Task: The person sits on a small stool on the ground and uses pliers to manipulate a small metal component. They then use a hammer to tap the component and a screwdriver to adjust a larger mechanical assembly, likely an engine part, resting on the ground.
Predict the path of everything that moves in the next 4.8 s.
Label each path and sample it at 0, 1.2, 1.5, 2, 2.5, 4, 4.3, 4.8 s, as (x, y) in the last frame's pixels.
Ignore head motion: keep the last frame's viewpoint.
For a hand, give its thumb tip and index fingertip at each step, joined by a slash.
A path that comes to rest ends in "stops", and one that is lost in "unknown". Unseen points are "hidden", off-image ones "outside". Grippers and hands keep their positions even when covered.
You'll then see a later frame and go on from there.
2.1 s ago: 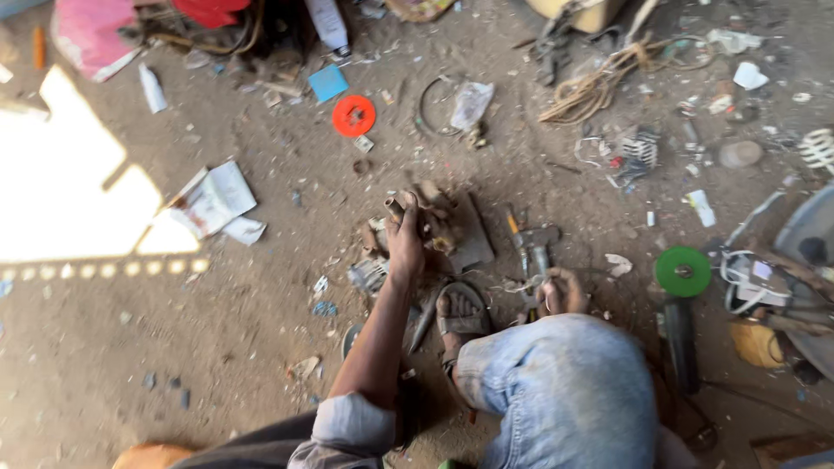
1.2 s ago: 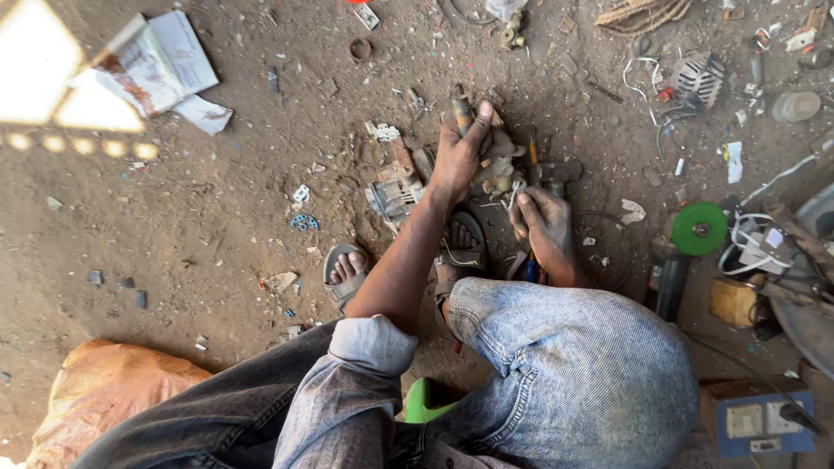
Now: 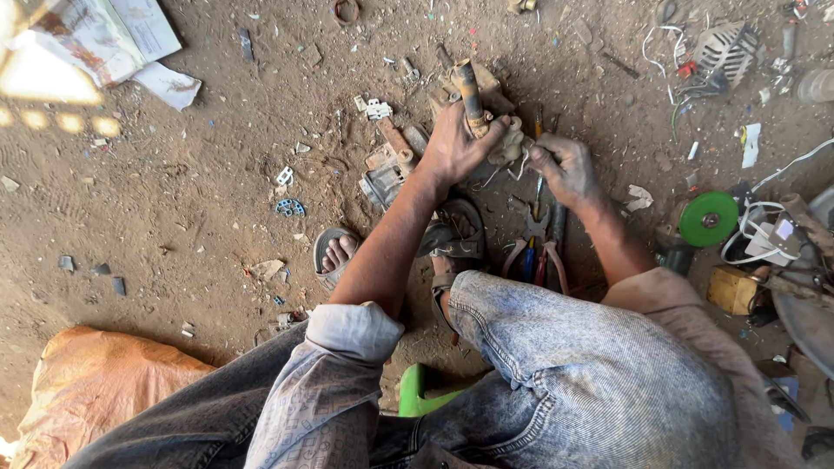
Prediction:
rusty metal assembly with pipe stub: (485, 120) (480, 114) (483, 114) (464, 112) (484, 117) (484, 114) stops
small metal wrench with white string: (526, 151) (518, 154) (521, 145) (517, 119) (530, 147) (522, 152) (520, 146) (528, 87)
left hand: (504, 120)/(503, 109) (490, 109)/(495, 89) (495, 113)/(498, 90) (475, 105)/(478, 89) (497, 110)/(499, 89) (494, 112)/(494, 91) (493, 113)/(493, 94) (496, 111)/(498, 89)
right hand: (534, 151)/(536, 166) (522, 148)/(522, 169) (526, 147)/(516, 161) (536, 115)/(535, 107) (538, 142)/(537, 145) (522, 153)/(518, 167) (520, 151)/(515, 158) (560, 75)/(556, 86)

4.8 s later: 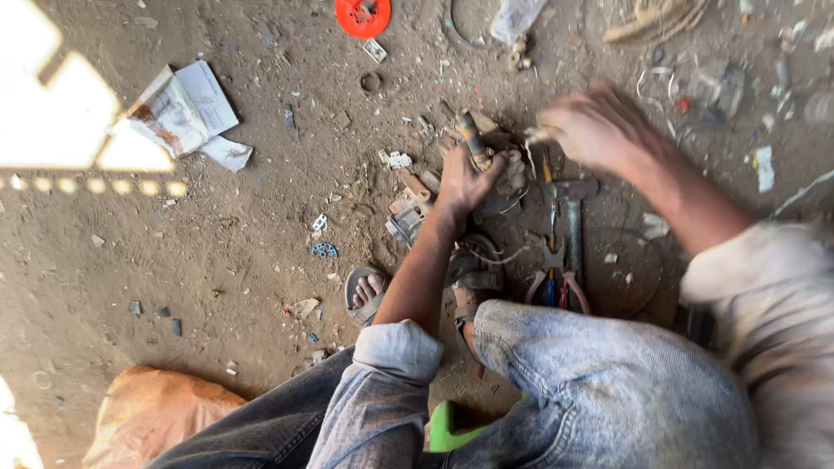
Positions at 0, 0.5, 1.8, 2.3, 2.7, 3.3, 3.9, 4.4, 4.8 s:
small metal wrench with white string: (532, 138) (532, 190) (537, 188) (532, 197) (537, 187) stops
right hand: (560, 127)/(558, 136) (534, 190)/(533, 203) (540, 192)/(537, 199) (536, 195)/(530, 207) (541, 185)/(541, 186) (542, 188)/(545, 183) (542, 187)/(543, 197) (542, 183)/(544, 183) (545, 182)/(543, 182)

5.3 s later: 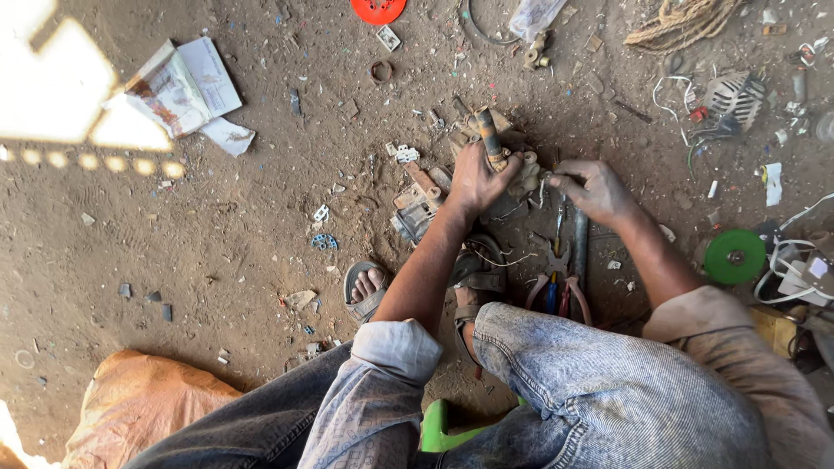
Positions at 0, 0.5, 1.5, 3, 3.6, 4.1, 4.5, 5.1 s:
small metal wrench with white string: (546, 179) (550, 181) (539, 188) (543, 180) (543, 178) (553, 140) (555, 178) (539, 182)
right hand: (551, 181)/(554, 176) (549, 172)/(553, 171) (541, 192)/(532, 198) (549, 184)/(550, 195) (548, 186)/(550, 184) (576, 160)/(568, 166) (561, 181)/(559, 182) (541, 184)/(544, 200)

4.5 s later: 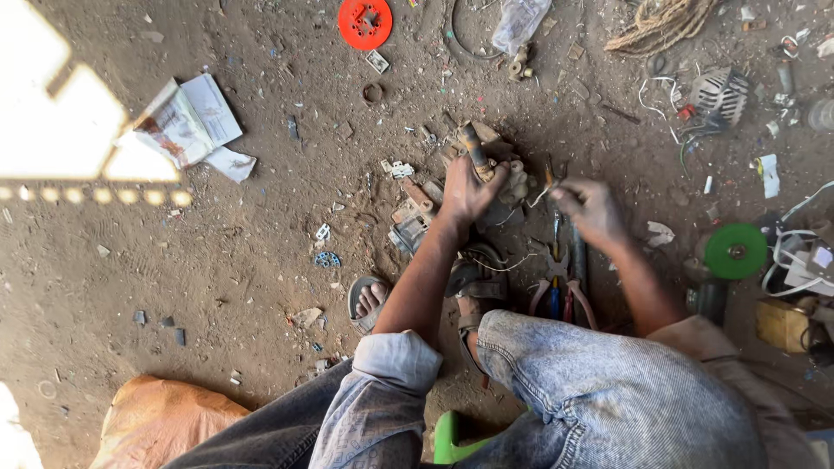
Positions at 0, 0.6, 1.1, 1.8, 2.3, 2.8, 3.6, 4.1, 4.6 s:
small metal wrench with white string: (547, 190) (532, 195) (535, 192) (539, 191) (531, 196) stops
right hand: (553, 193)/(552, 194) (534, 197)/(538, 213) (537, 194)/(540, 195) (546, 193)/(545, 192) (532, 199)/(529, 213) (536, 197)/(537, 208) (541, 201)/(538, 199) (533, 202)/(532, 216) (532, 197)/(534, 196)

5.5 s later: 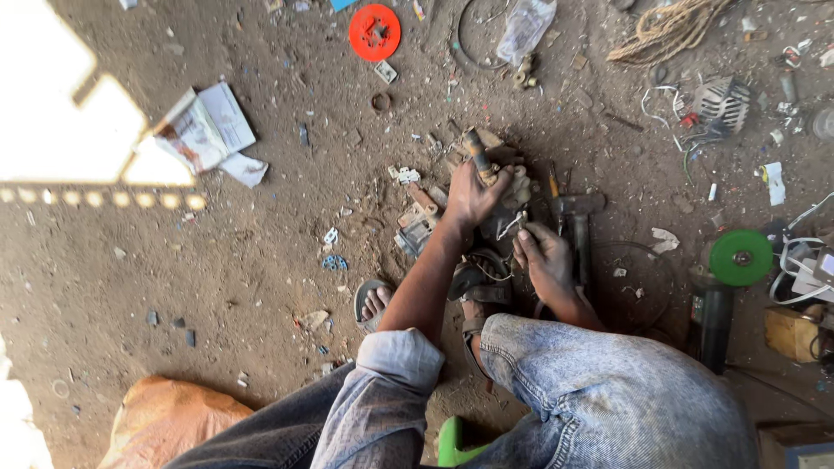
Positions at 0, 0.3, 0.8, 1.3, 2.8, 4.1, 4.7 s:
small metal wrench with white string: (520, 219) (536, 200) (533, 198) (533, 200) (538, 175) (503, 225) (517, 209)
gray metal motor part: (416, 232) (416, 232) (416, 232) (416, 232) (416, 232) (465, 248) (465, 246)
left hand: (509, 171)/(511, 153) (510, 171)/(511, 152) (513, 171)/(513, 154) (509, 171)/(509, 154) (510, 178)/(508, 163) (529, 191)/(524, 157) (528, 190)/(525, 159)
right hand: (520, 233)/(513, 235) (535, 212)/(528, 221) (532, 207)/(523, 216) (533, 207)/(527, 216) (559, 180)/(569, 187) (511, 218)/(496, 222) (523, 216)/(514, 232)

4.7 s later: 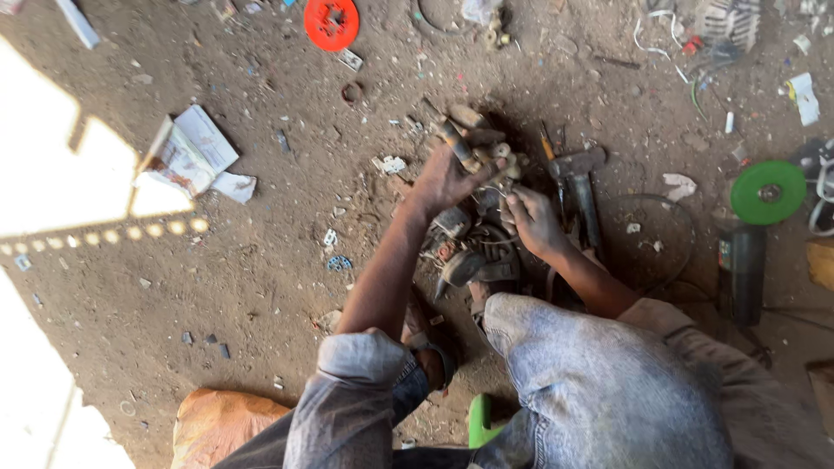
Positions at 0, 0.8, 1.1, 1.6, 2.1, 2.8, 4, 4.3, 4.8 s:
rusty metal assembly with pipe stub: (480, 156) (485, 162) (480, 160) (488, 152) (440, 148) (439, 152) (451, 157) stops
small metal wrench with white string: (504, 190) (522, 184) (557, 193) (532, 192) (532, 180) (472, 157) hidden hidden hidden
left hand: (504, 171)/(499, 138) (505, 174)/(500, 145) (503, 182)/(500, 137) (504, 169)/(490, 137) (474, 140)/(447, 150) (433, 151)/(426, 143) (435, 170)/(429, 162) (434, 155)/(427, 146) (434, 145)/(428, 141)
right hand: (510, 197)/(505, 214) (539, 184)/(537, 188) (565, 208)/(554, 214) (537, 207)/(533, 203) (540, 196)/(540, 183) (482, 162)/(486, 164) (468, 173)/(475, 178) (482, 180)/(490, 190) (478, 169)/(482, 171)

